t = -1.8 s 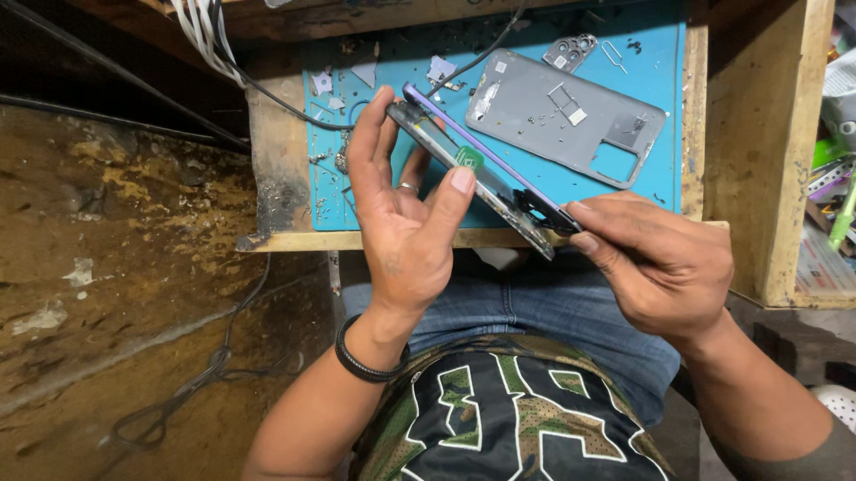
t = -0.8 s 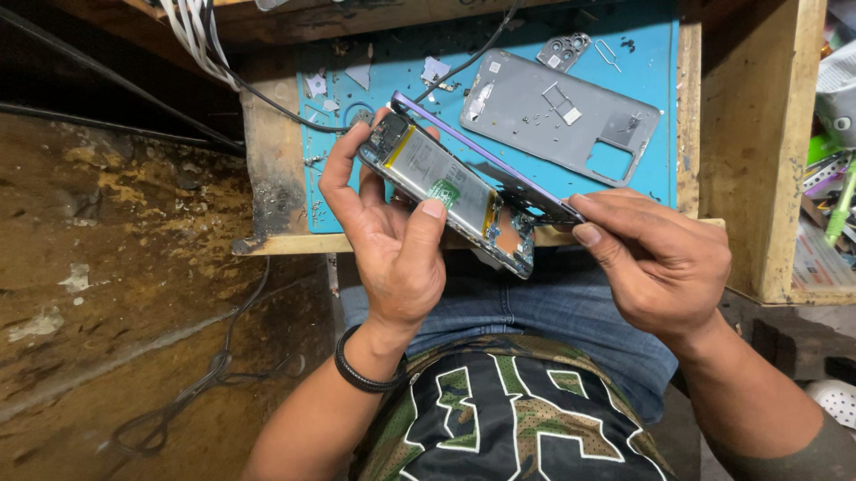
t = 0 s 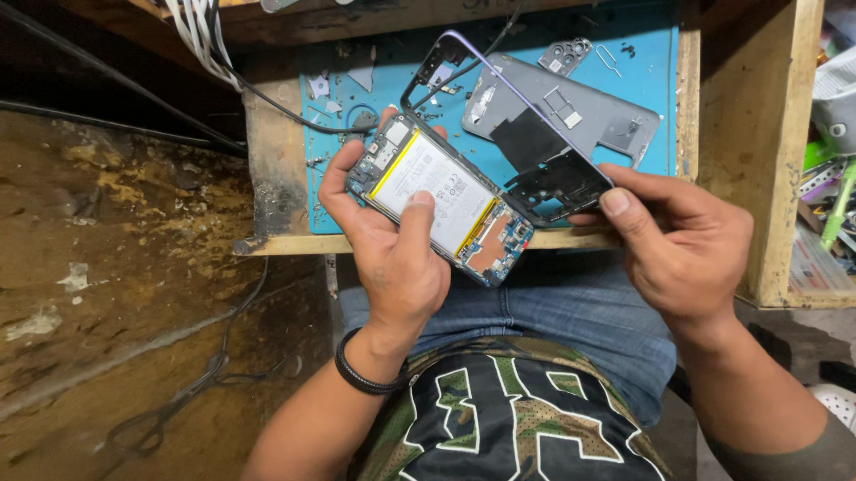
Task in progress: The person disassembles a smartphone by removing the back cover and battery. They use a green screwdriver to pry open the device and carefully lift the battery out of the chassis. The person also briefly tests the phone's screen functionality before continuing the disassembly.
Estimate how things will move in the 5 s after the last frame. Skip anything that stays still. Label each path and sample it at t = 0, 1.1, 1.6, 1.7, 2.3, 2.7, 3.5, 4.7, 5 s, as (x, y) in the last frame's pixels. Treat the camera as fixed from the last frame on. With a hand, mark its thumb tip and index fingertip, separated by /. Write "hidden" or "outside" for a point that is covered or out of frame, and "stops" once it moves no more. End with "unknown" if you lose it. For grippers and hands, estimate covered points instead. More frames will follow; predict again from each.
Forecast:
opened smartphone chassis: (439, 198) (436, 200) (394, 194) (398, 200) (428, 220) (437, 224) (459, 236) (459, 241) (466, 235)
purple phone frame: (508, 131) (521, 129) (568, 109) (571, 108) (567, 139) (559, 151) (544, 165) (529, 174) (535, 188)
silver phone battery with yellow edges: (431, 191) (423, 189) (379, 183) (384, 190) (418, 211) (427, 214) (458, 231) (456, 234) (462, 230)
left hand: (425, 196)/(358, 143) (411, 187)/(353, 130) (367, 187)/(304, 133) (370, 191)/(310, 136) (403, 207)/(353, 141) (410, 210)/(361, 143) (436, 191)/(449, 184) (428, 197)/(438, 193) (435, 199)/(443, 195)
right hand: (615, 196)/(605, 172) (635, 184)/(621, 162) (686, 170)/(673, 148) (686, 168)/(675, 149) (699, 194)/(710, 180) (698, 205)/(712, 187) (674, 144)/(671, 130) (760, 244)/(772, 224) (686, 282)/(698, 258)

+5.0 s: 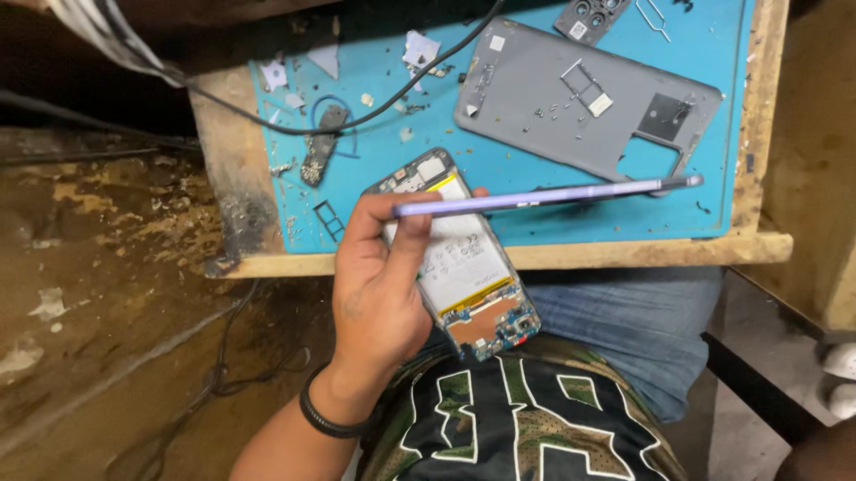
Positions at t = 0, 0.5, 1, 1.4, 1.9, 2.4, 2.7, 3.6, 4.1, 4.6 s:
green screwdriver: hidden (614, 323) (601, 296) (600, 296) (601, 294) (606, 287) (615, 284) (612, 277) (625, 278) (622, 278)
right hand: (734, 302)/(755, 276) (596, 332)/(630, 305) (578, 295)/(613, 281) (580, 296)/(620, 280) (580, 294)/(613, 282) (585, 287)/(623, 267) (598, 281)/(644, 270) (597, 267)/(637, 271) (610, 269)/(646, 274) (605, 270)/(641, 268)

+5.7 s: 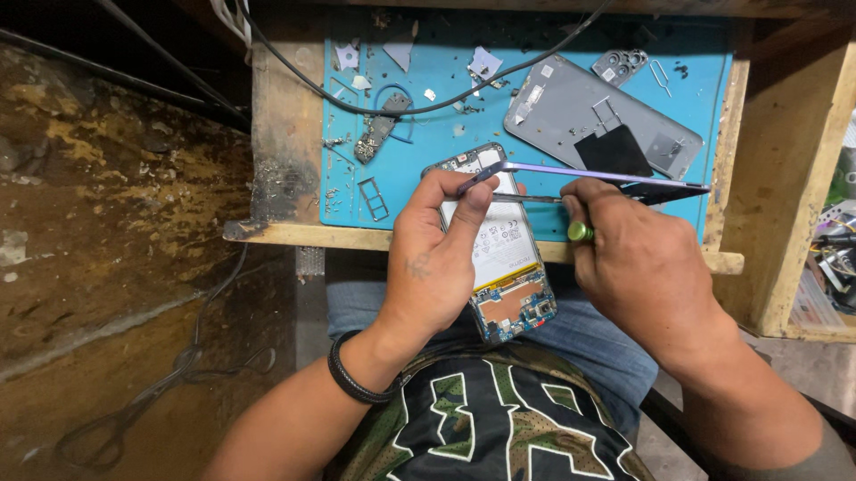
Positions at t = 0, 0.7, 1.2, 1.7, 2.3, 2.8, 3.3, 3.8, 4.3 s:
purple phone frame: (583, 183) (583, 183) (583, 184) (584, 186) (584, 184) (585, 180) (578, 162) (563, 156) (559, 155)
green screwdriver: (578, 224) (575, 238) (577, 232) (559, 228) (595, 246) (613, 249) (675, 220) (708, 200) (637, 213)
right hand: (570, 211)/(573, 197) (577, 206)/(586, 200) (574, 223)/(577, 193) (554, 243)/(572, 205) (583, 224)/(601, 209) (599, 217)/(608, 209) (635, 193)/(642, 188) (657, 177)/(652, 170) (611, 209)/(616, 189)

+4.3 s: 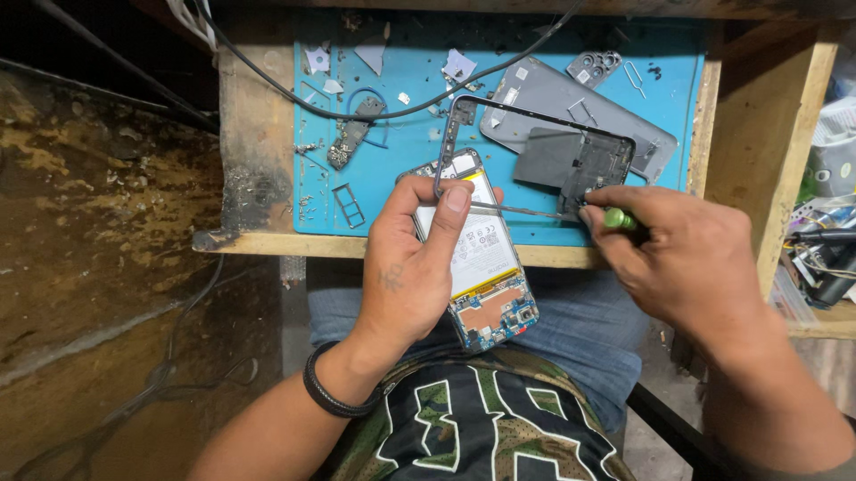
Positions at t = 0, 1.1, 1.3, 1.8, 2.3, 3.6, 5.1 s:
opened smartphone chassis: (473, 250) (471, 251) (474, 251) (469, 246) (471, 255) (477, 248) (563, 286)
purple phone frame: (535, 160) (560, 203) (566, 204) (558, 186) (558, 199) outside hidden
green screwdriver: (615, 216) (678, 95) (629, 100) (841, 113) hidden hidden hidden
silver phone battery with yellow edges: (475, 242) (470, 242) (473, 243) (468, 238) (470, 247) (473, 236) (558, 316)
left hand: (460, 193)/(468, 198) (460, 202)/(469, 205) (465, 203)/(470, 206) (459, 200)/(466, 198) (457, 205)/(463, 200) (463, 210)/(473, 170) (557, 343)/(562, 277)
right hand: (590, 213)/(595, 193) (661, 119)/(679, 106) (621, 117)/(640, 103) (796, 132)/(784, 131) (649, 215)/(659, 184) outside (618, 276)/(635, 252)

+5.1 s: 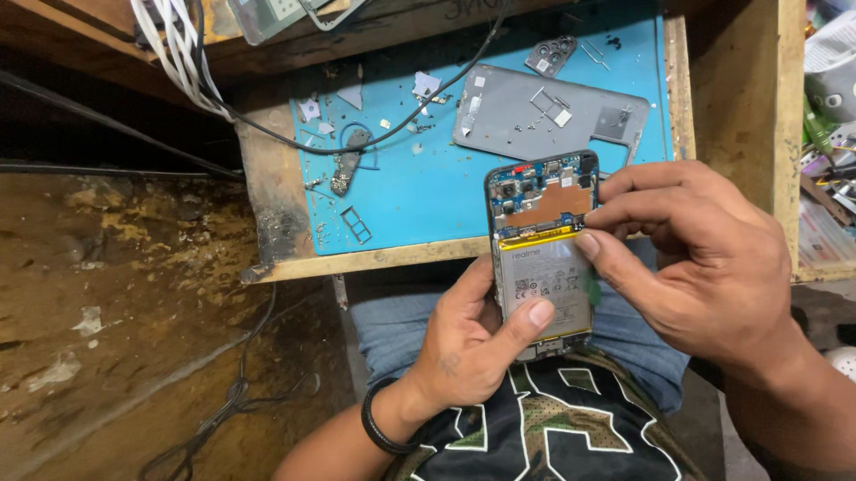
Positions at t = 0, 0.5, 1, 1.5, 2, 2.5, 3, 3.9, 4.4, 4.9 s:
opened smartphone chassis: (544, 257) (543, 261) (542, 261) (535, 254) (504, 252) (497, 253) (502, 253) (506, 245) (525, 252) (522, 251)
silver phone battery with yellow edges: (544, 285) (543, 287) (543, 287) (540, 281) (513, 284) (511, 285) (517, 286) (523, 279) (543, 293) (569, 365)
left hand: (542, 309)/(546, 249) (542, 314)/(549, 253) (536, 309)/(551, 258) (489, 277)/(550, 231) (477, 304)/(511, 239) (464, 295)/(508, 240) (459, 287)/(528, 241) (462, 271)/(528, 234) (479, 295)/(536, 247) (464, 296)/(544, 266)
right hand: (589, 238)/(599, 213) (583, 240)/(595, 211) (585, 239)/(593, 214) (591, 240)/(602, 210) (549, 274)/(570, 265) (545, 275)/(566, 270) (561, 276)/(587, 278) (563, 276)/(584, 269) (557, 315)/(574, 251) (581, 375)/(605, 342)

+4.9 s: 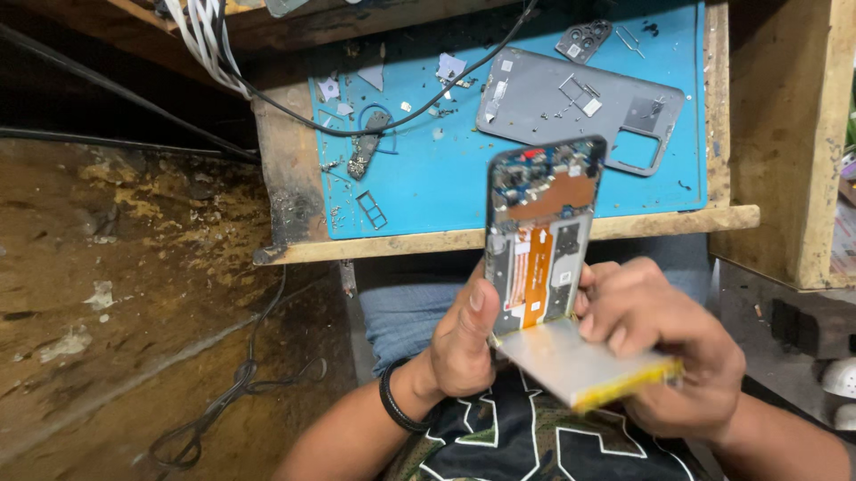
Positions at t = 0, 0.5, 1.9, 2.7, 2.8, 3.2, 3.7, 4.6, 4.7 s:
opened smartphone chassis: (539, 243) (527, 235) (540, 242) (488, 231) (487, 230) (493, 221) (496, 211) (505, 218) (500, 218)
silver phone battery with yellow edges: (583, 362) (554, 394) (737, 224) (702, 142) (709, 135) (643, 118) (625, 109) (611, 114) (611, 114)
left hand: (478, 288)/(560, 260) (462, 262)/(567, 262) (478, 246)/(570, 257) (432, 233)/(529, 227) (433, 234)/(528, 224) (443, 233)/(529, 209) (440, 224)/(531, 198) (480, 302)/(503, 214) (470, 294)/(507, 215)
right hand: (595, 373)/(623, 341) (606, 416)/(604, 399) (756, 221)/(735, 200) (750, 159)/(728, 112) (753, 147)/(745, 108) (689, 120)/(697, 96) (658, 111)/(681, 89) (516, 326)/(516, 307) (527, 325)/(529, 315)

